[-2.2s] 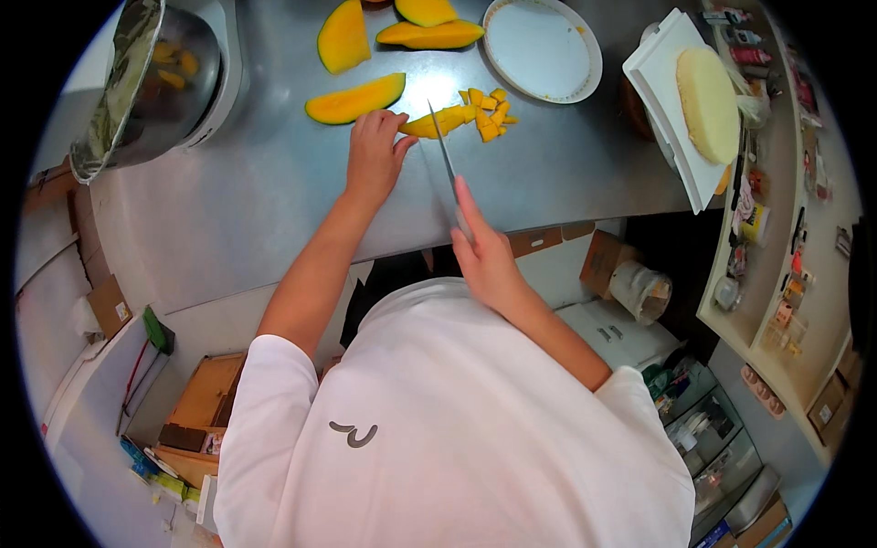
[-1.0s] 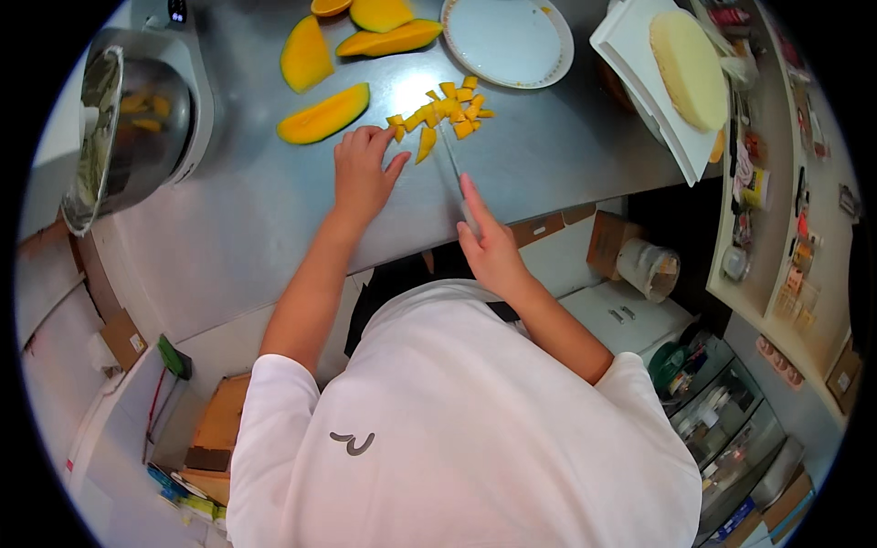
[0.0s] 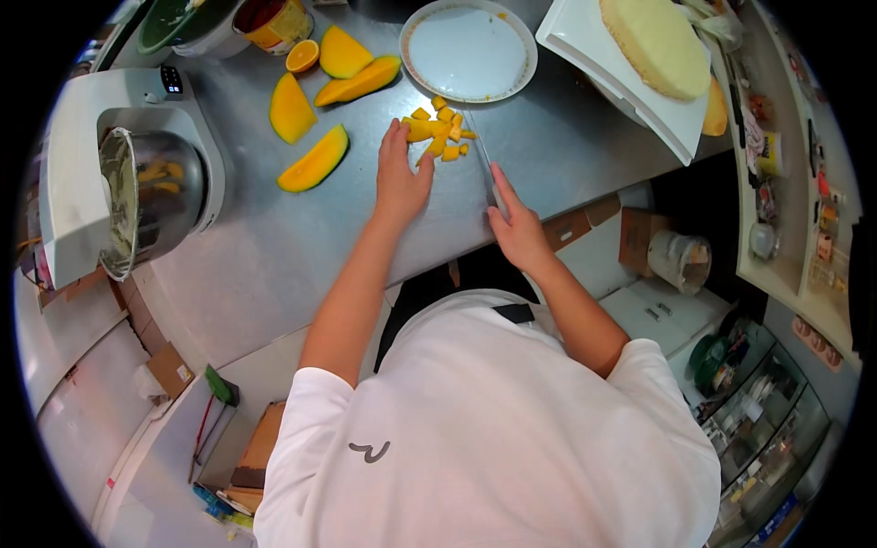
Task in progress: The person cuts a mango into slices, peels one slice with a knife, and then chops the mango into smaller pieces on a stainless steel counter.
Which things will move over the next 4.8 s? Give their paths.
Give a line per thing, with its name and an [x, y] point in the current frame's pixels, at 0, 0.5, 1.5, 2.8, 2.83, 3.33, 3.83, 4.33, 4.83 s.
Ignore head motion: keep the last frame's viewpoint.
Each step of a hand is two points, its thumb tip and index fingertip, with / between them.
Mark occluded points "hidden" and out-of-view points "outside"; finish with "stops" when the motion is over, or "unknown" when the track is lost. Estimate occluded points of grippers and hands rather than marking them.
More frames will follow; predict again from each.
white-handled kitchen knife: [489, 174] [478, 160] [482, 167] [472, 165] [472, 164] [478, 165] [486, 166] [489, 162] [423, 199]
broad mango slice with a squared end: [290, 110] [290, 110] [290, 110] [290, 110] [290, 110] [290, 110] [300, 112] [282, 111] [258, 185]
left hand: [428, 158]/[405, 124] [452, 125]/[441, 102] [329, 182]/[303, 155] [324, 191]/[296, 167] [323, 192]/[295, 168] [331, 167]/[303, 146] [313, 102]/[272, 104] [268, 94]/[266, 107] [243, 206]/[235, 192]
right hand: [492, 212]/[497, 164] [492, 205]/[488, 159] [493, 210]/[489, 163] [482, 211]/[478, 165] [482, 211]/[478, 164] [487, 208]/[483, 161] [496, 209]/[493, 165] [500, 205]/[496, 160] [448, 227]/[428, 182]

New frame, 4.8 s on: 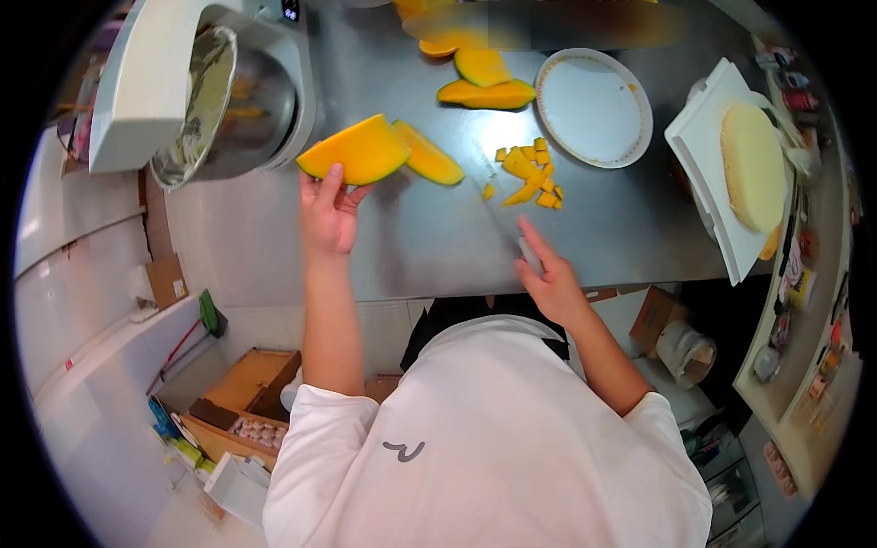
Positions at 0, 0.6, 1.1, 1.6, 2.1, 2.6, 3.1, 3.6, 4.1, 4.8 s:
white-handled kitchen knife: [510, 230] [461, 198] [474, 194] [479, 207] [469, 206] [466, 212] [483, 207] stops
long unpeeled mango wedge: [428, 155] [434, 140] [453, 112] stops
broad mango slice with a squared end: [358, 152] [354, 196] [397, 176] [395, 175] [393, 175] [402, 186] [416, 182] stops
left hand: [332, 165]/[326, 147] [341, 208]/[337, 196] [383, 185]/[375, 176] [385, 197]/[374, 187] [384, 196]/[376, 189] [405, 206]/[401, 208] [395, 204]/[388, 193] stops
right hand: [522, 264]/[521, 217] [480, 235]/[465, 190] [477, 233]/[481, 187] [480, 241]/[485, 197] [473, 242]/[475, 196] [472, 251]/[473, 205] [488, 241]/[487, 195] [485, 241]/[479, 196] [488, 234]/[480, 189] [492, 237]/[484, 192]

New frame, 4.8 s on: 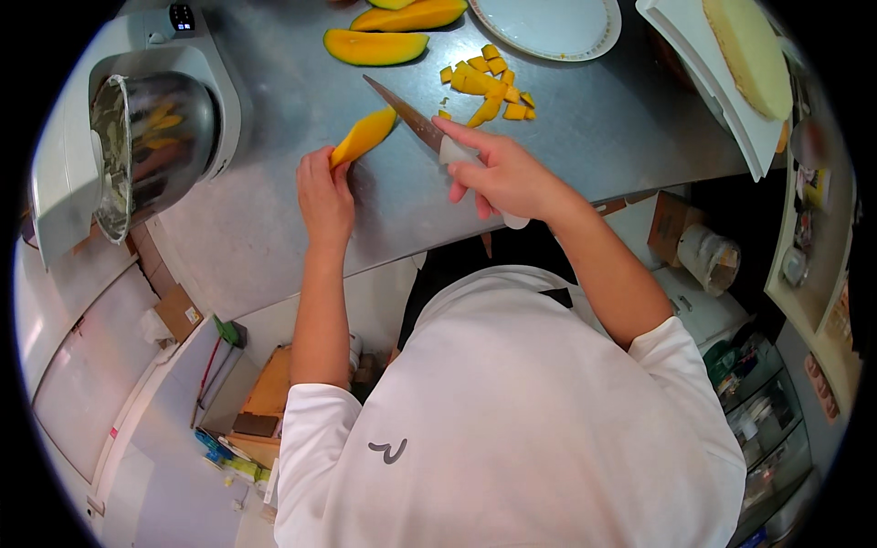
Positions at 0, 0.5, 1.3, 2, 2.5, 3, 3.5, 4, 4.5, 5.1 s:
white-handled kitchen knife: [434, 138] [439, 151] [426, 163] [413, 181] [417, 180] [431, 143] [415, 156] [409, 162] [409, 172] [424, 172]
broad mango slice with a squared end: [363, 136] [363, 135] [360, 131] [356, 133] [341, 132] [350, 126] [349, 156] [361, 166] [362, 174] [366, 171]
green strip of mango peel: hidden hidden hidden [386, 111] [369, 102] [352, 83] [346, 130] [357, 138] [357, 156] [356, 151]
left hand: [342, 163]/[335, 150] [345, 160]/[337, 147] [346, 160]/[336, 147] [351, 161]/[340, 150] [354, 156]/[341, 148] [378, 126]/[360, 113] [370, 159]/[364, 151] [370, 169]/[361, 152] [368, 178]/[362, 160] [369, 177]/[360, 158]
right hand: [457, 171]/[437, 123] [463, 184]/[442, 135] [443, 192]/[428, 148] [435, 209]/[423, 172] [433, 205]/[420, 166] [459, 186]/[434, 137] [469, 204]/[431, 167] [462, 211]/[423, 169] [467, 228]/[423, 181] [479, 224]/[437, 182]

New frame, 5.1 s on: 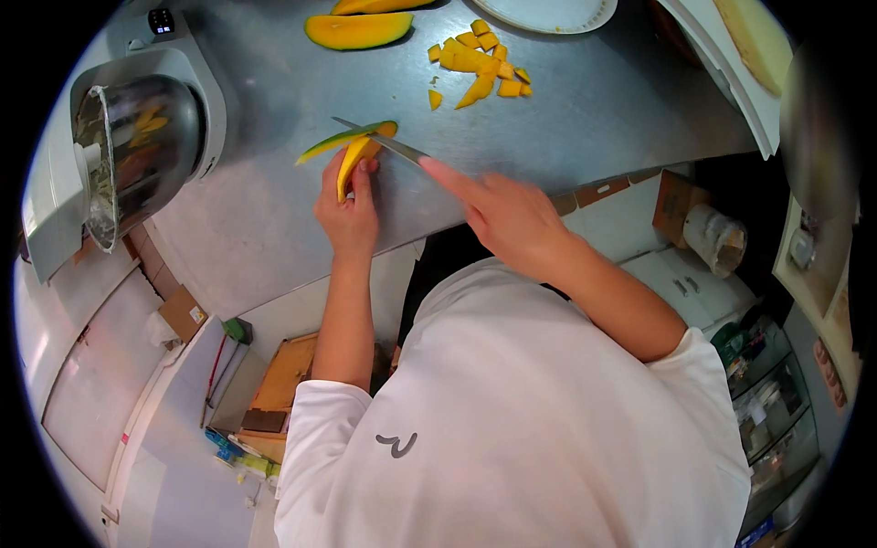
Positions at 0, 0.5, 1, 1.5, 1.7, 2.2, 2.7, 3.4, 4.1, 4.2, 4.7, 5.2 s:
white-handled kitchen knife: [415, 156] [398, 150] [421, 155] [429, 155] [426, 157] [423, 155] [424, 146] [424, 155] [452, 139] [451, 137] [435, 136] [433, 120]
broad mango slice with a squared end: [356, 159] [357, 160] [359, 161] [366, 160] [360, 161] [371, 154] [379, 152] [377, 141] [400, 124] [400, 123] [396, 109] [390, 88]
green strip of mango peel: [344, 138] [342, 141] [346, 142] [349, 133] [344, 134] [350, 136] [359, 148] [369, 150] [416, 108] [413, 107] [404, 113] [409, 99]
left hand: [360, 164]/[349, 146] [358, 168]/[350, 151] [360, 171]/[350, 153] [365, 171]/[355, 154] [362, 172]/[349, 157] [381, 158]/[367, 156] [388, 158]/[378, 147] [381, 153]/[380, 136] [390, 152]/[384, 132] [393, 148]/[384, 128] [400, 133]/[394, 120] [404, 120]/[388, 101]
right hand: [477, 208]/[429, 166] [461, 199]/[414, 157] [478, 202]/[431, 161] [481, 204]/[441, 163] [477, 205]/[437, 165] [473, 204]/[427, 161] [480, 189]/[431, 154] [480, 202]/[439, 167] [472, 195]/[460, 149] [471, 193]/[458, 147] [481, 184]/[443, 145] [480, 169]/[444, 133]

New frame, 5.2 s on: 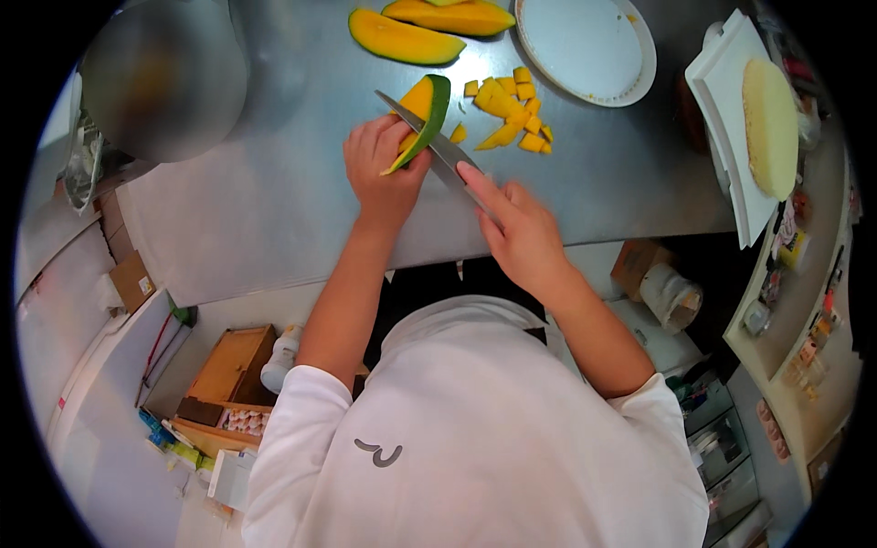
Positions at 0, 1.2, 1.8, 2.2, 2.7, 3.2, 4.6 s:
white-handled kitchen knife: [452, 155] [477, 102] [552, 110] [542, 34] [550, 40] [564, 76] [462, 274]
broad mango slice with a squared end: [417, 110] [456, 75] [474, 69] [484, 63] [480, 67] [482, 127] [349, 346]
green strip of mango peel: [432, 126] [478, 86] [501, 45] [491, 57] [509, 57] [510, 109] [468, 374]
left hand: [420, 145]/[413, 124] [450, 106]/[443, 83] [463, 96]/[463, 59] [486, 96]/[492, 73] [470, 72]/[463, 61] [459, 58]/[483, 79] [166, 261]/[310, 161]
right hand: [484, 214]/[461, 172] [513, 170]/[491, 116] [518, 165]/[528, 120] [500, 54]/[503, 63] [494, 68]/[510, 65] [498, 144]/[525, 131] [637, 328]/[607, 305]

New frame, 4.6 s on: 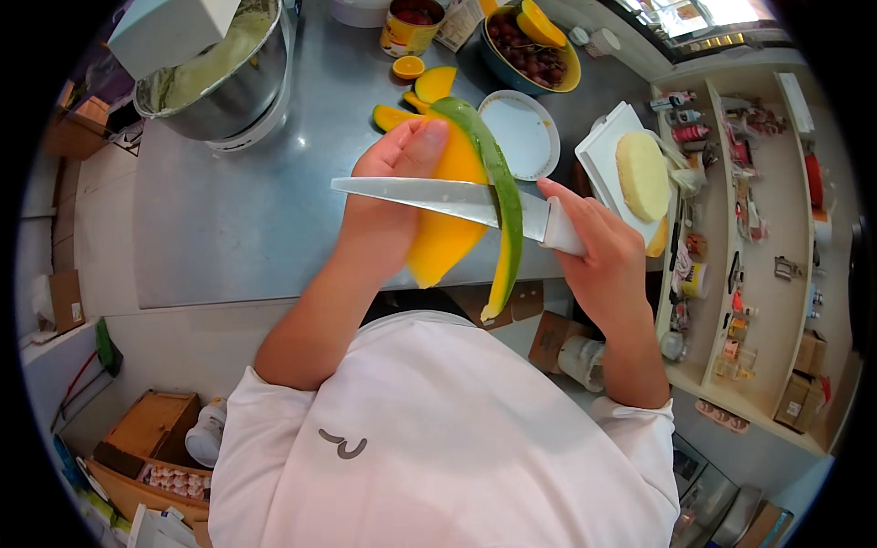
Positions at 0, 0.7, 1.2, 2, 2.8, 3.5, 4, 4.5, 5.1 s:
white-handled kitchen knife: [480, 204] [486, 201] [476, 230] [484, 238] [474, 230] [488, 213] [462, 161] [478, 197] [517, 280]
broad mango slice with a squared end: [447, 203] [452, 225] [441, 252] [449, 248] [454, 272] [450, 267] [386, 220] [386, 166] [384, 149]
green strip of mango peel: [506, 199] [499, 215] [489, 248] [513, 242] [524, 251] [518, 251] [431, 178] [425, 176] [416, 182]
left hand: [432, 117]/[453, 131] [431, 168]/[465, 161] [433, 198]/[474, 195] [450, 196]/[486, 187] [476, 252]/[494, 217] [480, 249]/[477, 237] [393, 195]/[397, 202] [373, 155]/[366, 152] [420, 185]/[427, 185]
right hand: [560, 236]/[543, 182] [550, 234]/[534, 177] [559, 238]/[534, 188] [570, 243]/[542, 190] [550, 230]/[525, 176] [526, 223]/[507, 177] [461, 188]/[457, 168] [467, 236]/[466, 224] [496, 305]/[498, 294]

